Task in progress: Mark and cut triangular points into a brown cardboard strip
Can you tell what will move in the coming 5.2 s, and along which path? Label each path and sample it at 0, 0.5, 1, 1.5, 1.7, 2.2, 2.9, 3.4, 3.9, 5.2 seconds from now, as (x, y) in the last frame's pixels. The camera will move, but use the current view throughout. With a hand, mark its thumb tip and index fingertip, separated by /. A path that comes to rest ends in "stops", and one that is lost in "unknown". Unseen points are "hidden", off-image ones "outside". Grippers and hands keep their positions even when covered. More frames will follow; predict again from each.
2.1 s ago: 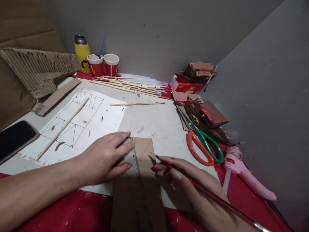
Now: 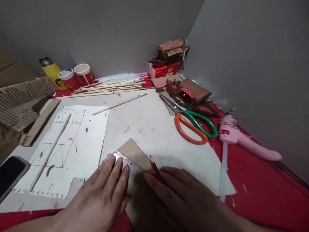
clear plastic ruler: (142, 179) (140, 186) stops
red and black pencil: (158, 175) (152, 185) (152, 185) (153, 184) (152, 185) (152, 186) (151, 185) (154, 182) (151, 146) (151, 145)
left hand: (127, 191)/(129, 169) (126, 191)/(124, 169) (126, 190)/(125, 167) (127, 191)/(125, 167) (127, 191)/(126, 168) (127, 191)/(128, 169) (126, 190)/(128, 169) (126, 190)/(128, 168) (120, 186)/(126, 169) (125, 188)/(126, 169)
right hand: (162, 201)/(144, 177) (155, 209)/(138, 191) (158, 211)/(138, 191) (159, 212)/(139, 191) (160, 213)/(140, 192) (160, 213)/(139, 191) (158, 212)/(138, 192) (156, 202)/(139, 186) (128, 145)/(124, 149) (129, 150)/(129, 154)

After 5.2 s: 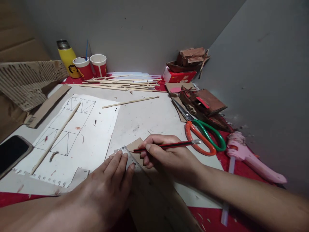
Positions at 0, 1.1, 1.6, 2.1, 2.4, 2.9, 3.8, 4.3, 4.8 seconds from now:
brown cardboard strip: (152, 188) (152, 188) (152, 188) (151, 189) (151, 188) (150, 183) (161, 171) (163, 164) (157, 169)
clear plastic ruler: (147, 184) (146, 184) (146, 184) (144, 188) (140, 187) (138, 185) (116, 194) (124, 185) (132, 178)
red and black pencil: (165, 146) (192, 183) (199, 199) (188, 188) (183, 191) (194, 194) (227, 186) (222, 173) (207, 172)
left hand: (129, 185)/(132, 166) (133, 187)/(133, 165) (133, 186)/(132, 164) (127, 180)/(130, 173) (125, 176)/(132, 158) (122, 178)/(136, 150) (121, 170)/(121, 162) (113, 222)/(119, 225) (128, 178)/(120, 187)
right hand: (141, 148)/(140, 151) (156, 170)/(156, 183) (156, 178)/(155, 184) (168, 180)/(157, 162) (165, 188)/(155, 167) (174, 192)/(161, 169) (191, 166)/(181, 153) (186, 158)/(179, 147) (175, 160)/(169, 152)

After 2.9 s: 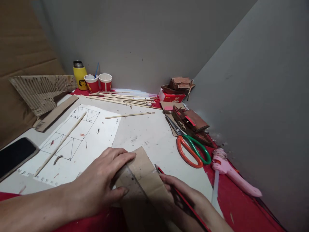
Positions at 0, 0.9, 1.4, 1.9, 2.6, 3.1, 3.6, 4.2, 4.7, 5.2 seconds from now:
brown cardboard strip: (146, 190) (156, 178) (158, 173) (153, 178) (150, 183) (154, 186) (154, 186) (154, 186) (152, 186) (146, 182)
clear plastic ruler: (135, 190) (115, 198) (123, 190) (130, 184) (138, 200) (158, 146) (160, 144) (128, 182) (126, 185) (125, 183)
red and black pencil: (183, 198) (207, 189) (206, 181) (194, 181) (168, 190) (202, 180) (209, 188) (207, 196) (179, 187) (159, 192)
left hand: (121, 184)/(135, 158) (121, 175)/(121, 168) (111, 226)/(117, 228) (128, 182)/(119, 190) (131, 193)/(131, 203) (126, 144)/(121, 132) (126, 144)/(120, 140) (136, 155)/(125, 148) (135, 163)/(124, 140) (133, 162)/(124, 140)
right hand: (167, 197)/(156, 176) (181, 172)/(172, 162) (177, 167)/(172, 158) (169, 170)/(163, 162) (167, 206)/(155, 205) (175, 162)/(171, 152) (177, 166)/(175, 153) (180, 189)/(174, 164) (160, 190)/(161, 157) (145, 208)/(149, 160)

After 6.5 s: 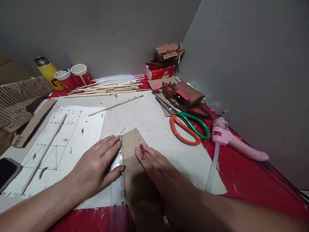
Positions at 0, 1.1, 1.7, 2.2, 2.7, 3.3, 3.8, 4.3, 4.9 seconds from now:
brown cardboard strip: hidden (143, 160) (149, 160) (148, 161) (150, 160) (149, 158) stops
clear plastic ruler: (118, 182) (135, 180) (144, 182) (149, 188) (150, 188) (149, 186) (149, 180) stops
red and black pencil: hidden (167, 179) (175, 164) (178, 169) (180, 159) (169, 164) (161, 168) (158, 168) (157, 168)
left hand: (121, 165)/(123, 143) (121, 167)/(115, 144) (119, 180)/(122, 168) (104, 200)/(126, 180) (108, 197)/(125, 178) (111, 198)/(124, 180) (123, 206)/(122, 180) (123, 206)/(121, 179) (122, 206)/(123, 180)

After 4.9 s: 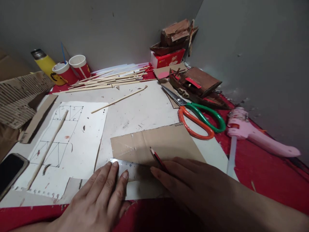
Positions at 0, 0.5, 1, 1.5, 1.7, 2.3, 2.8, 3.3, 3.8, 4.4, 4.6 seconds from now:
red and black pencil: (163, 164) (163, 165) (162, 167) (161, 166) (161, 166) (161, 167) (161, 168) (203, 169) (143, 144) (138, 141) (138, 140)
left hand: (126, 201)/(127, 176) (125, 200)/(127, 176) (123, 199)/(125, 177) (124, 200)/(125, 176) (125, 199)/(125, 175) (125, 202)/(127, 175) (125, 201)/(127, 176) (117, 203)/(127, 177) (124, 199)/(128, 177) stops
right hand: (171, 179)/(151, 172) (170, 183)/(150, 173) (170, 191)/(148, 175) (172, 190)/(149, 175) (170, 190)/(149, 176) (170, 190)/(149, 177) (168, 187)/(148, 173) (157, 168)/(142, 165) (124, 153)/(124, 161) (121, 152)/(123, 161) (119, 150)/(123, 160)

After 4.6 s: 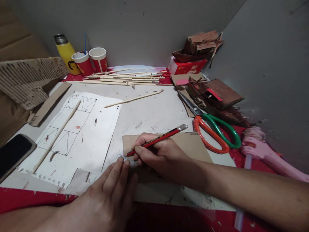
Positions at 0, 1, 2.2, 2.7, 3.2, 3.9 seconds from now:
brown cardboard strip: (167, 154) (167, 154) (167, 154) (167, 154) (167, 154) (161, 156)
clear plastic ruler: (161, 179) (160, 179) (160, 180) (161, 181) (159, 184) (164, 187)
red and black pencil: (157, 140) (159, 147) (188, 165) (206, 182) (212, 173) (199, 156)
left hand: (131, 200)/(136, 176) (132, 200)/(137, 175) (131, 199)/(137, 175) (132, 197)/(137, 174) (128, 207)/(139, 183) (125, 181)/(125, 183)
right hand: (135, 147)/(138, 158) (137, 153)/(139, 165) (157, 166)/(164, 180) (164, 172)/(165, 186) (190, 165)/(178, 143) (184, 173)/(181, 132)

